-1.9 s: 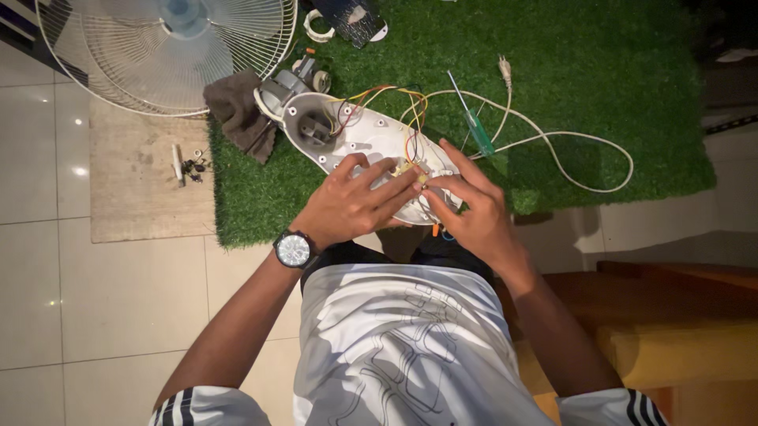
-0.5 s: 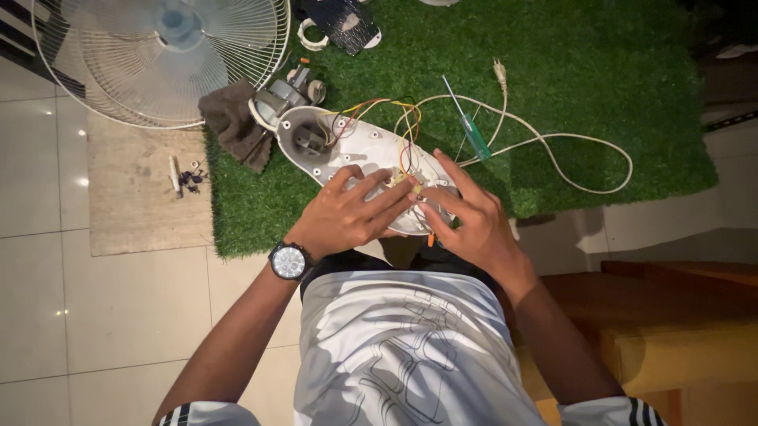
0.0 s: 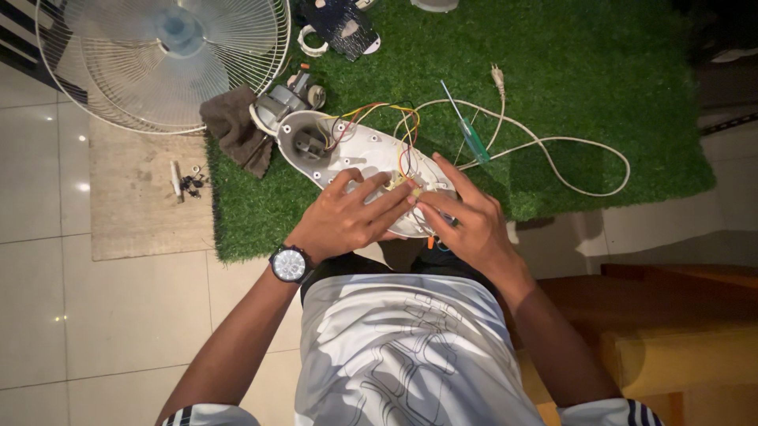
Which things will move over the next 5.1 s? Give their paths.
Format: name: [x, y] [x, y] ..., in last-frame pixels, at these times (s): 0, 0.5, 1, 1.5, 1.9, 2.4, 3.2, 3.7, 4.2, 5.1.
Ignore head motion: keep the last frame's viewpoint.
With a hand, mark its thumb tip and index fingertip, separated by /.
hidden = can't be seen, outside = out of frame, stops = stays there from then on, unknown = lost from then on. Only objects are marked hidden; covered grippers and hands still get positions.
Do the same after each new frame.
green-handled screwdriver: [467, 127] [467, 127] [469, 127] [530, 112] [528, 199] [503, 195] [488, 208] [483, 207] [454, 216] [461, 204]
left hand: [395, 233]/[413, 194] [399, 233]/[413, 195] [389, 214]/[422, 197] [384, 213]/[415, 195] [383, 212]/[417, 196] [392, 224]/[417, 196] [392, 215]/[417, 194] [399, 223]/[420, 197] [393, 215]/[418, 198] [396, 227]/[410, 189]
right hand: [423, 209]/[424, 197] [423, 207]/[425, 195] [467, 144]/[478, 132] [545, 111]/[561, 110] [539, 202]/[573, 171] [508, 207]/[540, 172] [483, 219]/[514, 181] [471, 230]/[493, 195] [457, 245]/[468, 211] [458, 230]/[485, 195]

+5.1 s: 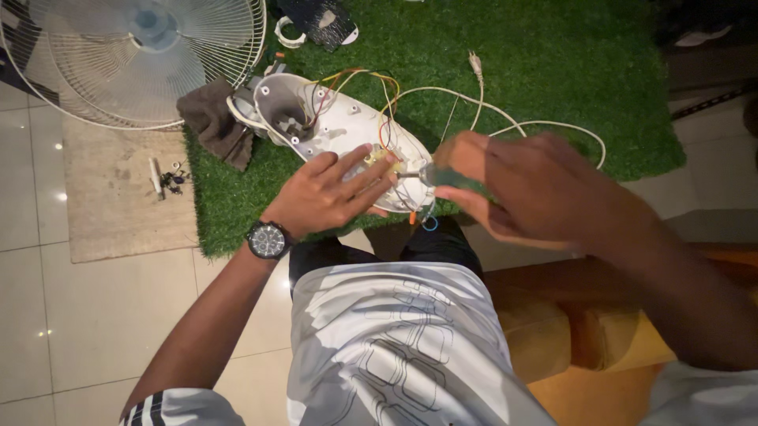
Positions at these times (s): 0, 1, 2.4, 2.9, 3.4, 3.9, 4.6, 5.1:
white plastic fan base housing: [343, 140] [347, 138] [356, 128] [359, 122] [358, 127] [371, 140] [359, 106] [361, 111]
green-handled screwdriver: [444, 176] [485, 214] hidden hidden hidden [530, 90] [486, 76] [486, 76]
left hand: [382, 211]/[395, 172] [377, 218]/[393, 180] [391, 203]/[370, 185] [389, 201]/[367, 178] [391, 201]/[378, 184] [405, 199]/[401, 184] [401, 166]/[392, 150] [406, 172]/[397, 157]
right hand: [442, 205]/[468, 171] [445, 208]/[468, 154] [535, 88]/[486, 112] [532, 66]/[500, 119] [651, 66]/[570, 111] [488, 112]/[491, 78] [439, 189]/[433, 183] [469, 176]/[458, 150]

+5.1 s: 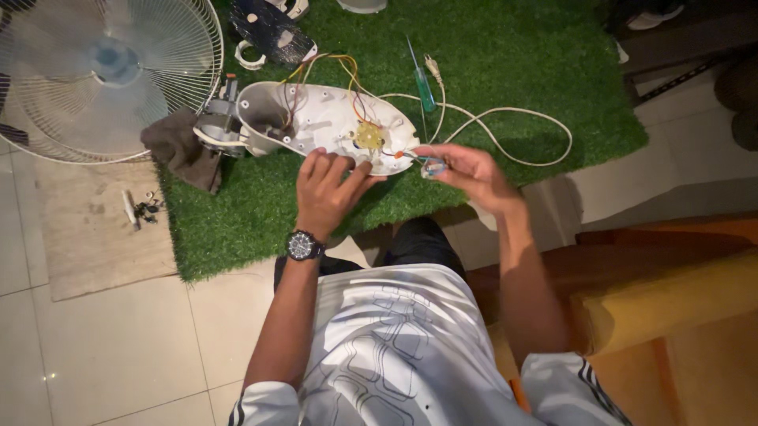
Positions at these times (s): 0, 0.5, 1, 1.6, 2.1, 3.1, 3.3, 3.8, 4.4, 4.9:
white plastic fan base housing: [327, 125] [336, 125] [339, 133] [335, 129] [330, 130] [334, 130] [335, 129] [331, 124] [362, 126] [378, 131]
white power cord with plug: [475, 117] [490, 116] [466, 120] [484, 130] [489, 123] [487, 133] [489, 135] [487, 139] [496, 135] [500, 129]
left hand: [378, 177]/[367, 164] [382, 185]/[367, 172] [382, 193]/[366, 171] [385, 192]/[375, 156] [377, 192]/[360, 165] [377, 194]/[358, 177] [379, 193]/[358, 176] [376, 188]/[347, 174] [398, 189]/[386, 176] [410, 191]/[400, 179]
right hand: [437, 173]/[424, 150] [438, 133]/[434, 126] [408, 145]/[406, 139] [385, 173]/[385, 162] [445, 164]/[440, 158] [623, 162]/[608, 176] [490, 173]/[502, 176] [453, 192]/[471, 186] [462, 210]/[469, 196] [465, 196]/[463, 199]

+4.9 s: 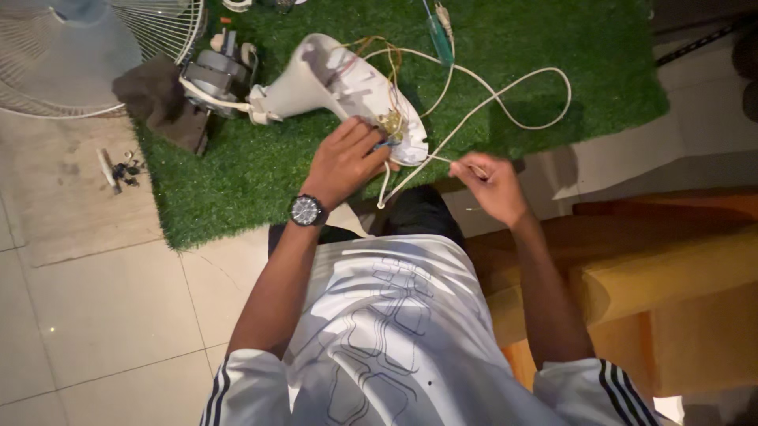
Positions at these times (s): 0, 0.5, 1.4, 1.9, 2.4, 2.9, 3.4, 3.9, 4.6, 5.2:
white plastic fan base housing: [359, 97] [327, 113] [302, 112] [296, 114] [297, 124] [298, 123] [312, 110] [319, 103] [313, 117] [308, 119]
white power cord with plug: [494, 96] [493, 95] [477, 103] [476, 108] [474, 103] [474, 105] [470, 106] [469, 107] [458, 100] [454, 102]
left hand: [396, 165]/[384, 152] [363, 178]/[348, 172] [347, 178]/[331, 170] [351, 180]/[329, 171] [354, 185]/[336, 167] [357, 187]/[271, 154] [353, 166]/[260, 124] [330, 143]/[338, 128] [306, 156]/[324, 142] [311, 161]/[327, 146]
right hand: [456, 169]/[453, 172] [438, 149]/[439, 151] [374, 232]/[377, 197] [411, 231]/[408, 216] [442, 149]/[440, 140] [417, 141]/[416, 132] [420, 141]/[410, 125] [420, 154]/[404, 133] [433, 145]/[422, 161] [404, 171]/[399, 188]

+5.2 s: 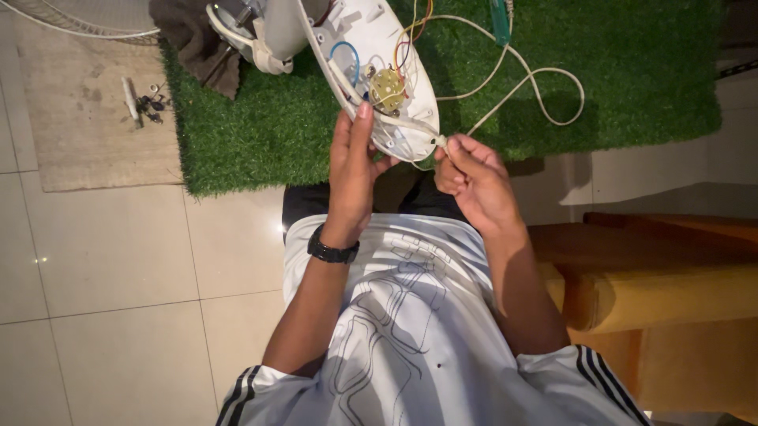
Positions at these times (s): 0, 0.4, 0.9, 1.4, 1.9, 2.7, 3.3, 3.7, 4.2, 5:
white plastic fan base housing: [367, 65] [359, 68] [344, 75] [339, 72] [330, 70] [334, 64] [329, 57] stops
green-handled screwdriver: [499, 15] [499, 15] [499, 15] [499, 15] outside [480, 20] [548, 111] [572, 165] [545, 169] [513, 52]
white power cord with plug: [529, 75] [523, 72] [521, 68] [520, 59] [496, 62] stops
left hand: [363, 111]/[378, 99] [355, 116]/[370, 98] [373, 112]/[345, 87] [370, 112]/[350, 91] [369, 125]/[348, 97] [381, 123]/[353, 91] [384, 121]/[341, 84] [377, 114]/[341, 82] [346, 105]/[336, 79] [368, 115]/[343, 84]
right hand: [453, 142]/[444, 159] [440, 145]/[431, 158] [428, 153]/[421, 167] [418, 150]/[414, 165] outside [489, 23]/[471, 0] [517, 148]/[536, 120] [538, 193]/[539, 163] [488, 188]/[496, 165] [499, 84]/[500, 84]

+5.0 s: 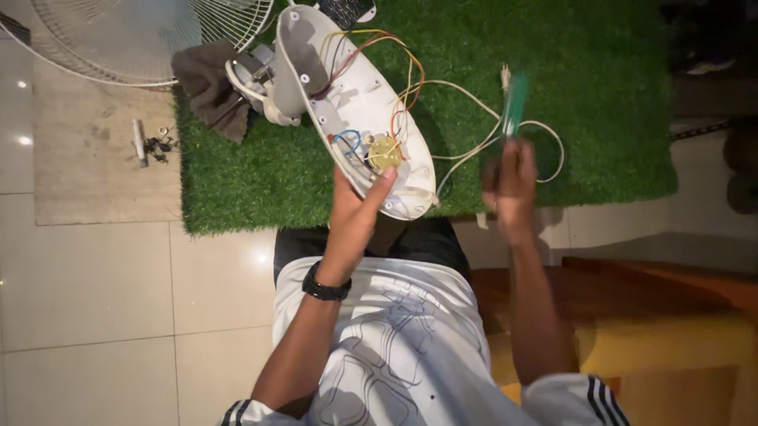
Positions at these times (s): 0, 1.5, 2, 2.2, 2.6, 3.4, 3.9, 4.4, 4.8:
white plastic fan base housing: [359, 116] [353, 136] [349, 137] [350, 138] [350, 144] [353, 141] [335, 136] [347, 142] [347, 140]
green-handled screwdriver: [513, 121] [458, 78] stops
bundle of coloured wires: [400, 47] [387, 76] [340, 106] [361, 104] [341, 91] [340, 111] [327, 92] [316, 108] [318, 104]
left hand: [387, 173]/[364, 140] [340, 166]/[323, 157] [360, 168]/[332, 148] [359, 163]/[336, 147] [349, 164]/[330, 162] [356, 164]/[339, 145] [331, 166]/[321, 159] [349, 172]/[334, 155] [372, 176]/[337, 156]
right hand: [500, 149]/[500, 147] [400, 97]/[401, 75] [348, 114]/[345, 102] [367, 114]/[366, 102] [341, 100]/[337, 89] [353, 111]/[335, 117] [346, 114]/[324, 87] [317, 116]/[315, 108] [312, 117]/[310, 106]

